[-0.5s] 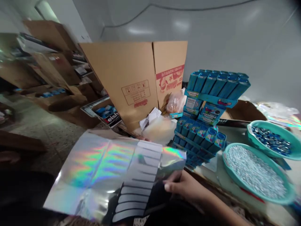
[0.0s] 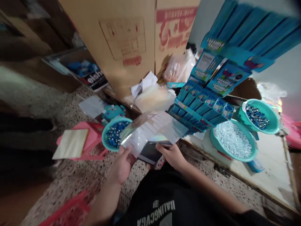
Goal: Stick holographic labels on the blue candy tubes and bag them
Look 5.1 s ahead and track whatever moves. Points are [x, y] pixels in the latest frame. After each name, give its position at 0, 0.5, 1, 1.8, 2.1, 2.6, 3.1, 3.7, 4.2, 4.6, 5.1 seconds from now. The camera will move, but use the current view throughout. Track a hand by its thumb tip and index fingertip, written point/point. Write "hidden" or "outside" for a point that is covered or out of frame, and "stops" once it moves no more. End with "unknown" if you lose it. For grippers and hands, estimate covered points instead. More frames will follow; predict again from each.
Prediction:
holographic label sheet: [151, 135] [158, 141] [157, 136] [158, 138] [152, 129] [153, 130] [160, 130] [161, 129] [154, 130] [165, 137] [157, 138]
right hand: [156, 147]/[155, 144] [181, 132]/[177, 129] [175, 135]/[175, 128] [166, 139]/[163, 131] [162, 135]/[159, 134] [168, 128]/[164, 128] [174, 129]/[173, 130] [176, 129]/[176, 131] [173, 134]/[164, 123] [189, 135]/[181, 127] [181, 151]/[172, 118]

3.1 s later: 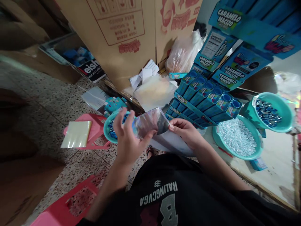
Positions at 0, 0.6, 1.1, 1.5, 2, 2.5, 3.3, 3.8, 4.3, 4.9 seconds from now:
holographic label sheet: [154, 127] [156, 125] [148, 127] [159, 136] [150, 135] [139, 109] [144, 112] [148, 118] [156, 131] [150, 126]
holographic label strip: hidden hidden hidden hidden hidden hidden hidden hidden [130, 140] [106, 171]
left hand: [153, 130]/[141, 112] [138, 128]/[138, 127] [147, 137]/[150, 134] [120, 142]/[133, 128] [122, 140]/[132, 137] [151, 142]/[149, 123] [131, 127]/[108, 118] [131, 121]/[135, 116] [109, 132]/[131, 125] [83, 159]/[107, 145]
right hand: [168, 127]/[169, 128] [173, 126]/[174, 127] [168, 132]/[158, 120] [185, 134]/[176, 127] [175, 150]/[168, 115] [167, 123]/[164, 125] [170, 118]/[164, 121] [155, 135]/[145, 120] [132, 132]/[113, 126] [106, 155]/[84, 160]

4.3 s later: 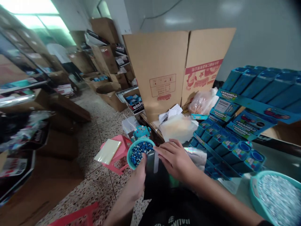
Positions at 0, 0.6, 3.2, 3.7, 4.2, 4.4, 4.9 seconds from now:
holographic label sheet: [174, 166] [169, 159] [188, 113] stops
holographic label strip: [156, 162] [138, 180] [292, 159] [273, 148] [293, 155] outside [295, 156]
left hand: [145, 152]/[157, 152] [132, 164]/[141, 162] [203, 129]/[200, 130] [256, 145]/[253, 136] [292, 150]/[276, 149] [288, 147]/[282, 147] [291, 149]/[283, 144]
right hand: [159, 156]/[150, 148] [140, 168]/[130, 166] outside outside outside outside outside

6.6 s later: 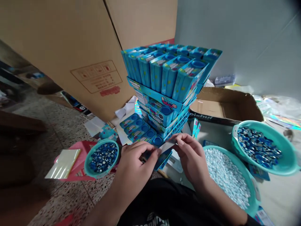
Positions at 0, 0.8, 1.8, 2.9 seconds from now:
holographic label strip: [167, 146] [168, 144] [176, 143] [168, 144]
left hand: [158, 149]/[157, 155] [158, 151]/[149, 166] [165, 148]/[164, 153] [160, 148]/[155, 157]
right hand: [177, 139]/[176, 141] [177, 132]/[180, 136] [185, 132]/[184, 139] [174, 134]/[174, 140]

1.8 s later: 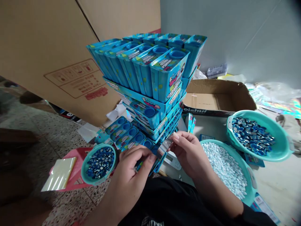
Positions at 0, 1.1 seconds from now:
holographic label strip: [164, 148] [158, 149]
left hand: [153, 154]/[154, 159] [149, 154]/[145, 164]
right hand: [172, 135]/[173, 143] [162, 137]/[164, 143]

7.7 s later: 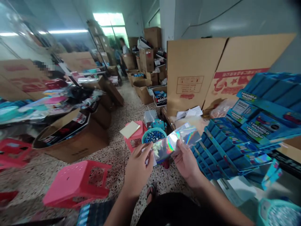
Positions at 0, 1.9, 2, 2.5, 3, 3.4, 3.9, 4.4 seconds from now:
holographic label sheet: [173, 143] [192, 125] [192, 125] [192, 125] [192, 125] [192, 125] [192, 125] hidden
holographic label strip: hidden [147, 138] [153, 137] [213, 163] [261, 151] [259, 139] [254, 142] [250, 142]
left hand: [152, 152]/[154, 142] [146, 137]/[146, 138] [152, 138]/[151, 138] [209, 157]/[205, 155] [252, 148]/[242, 147] [252, 135]/[245, 139] [245, 139]/[241, 135] [240, 141]/[241, 141]
right hand: [179, 140]/[179, 140] [174, 127]/[171, 128] [171, 134]/[167, 133] [218, 167]/[218, 171] [275, 155]/[276, 148] [267, 139]/[271, 135] [263, 139]/[272, 143] [257, 140]/[269, 144]

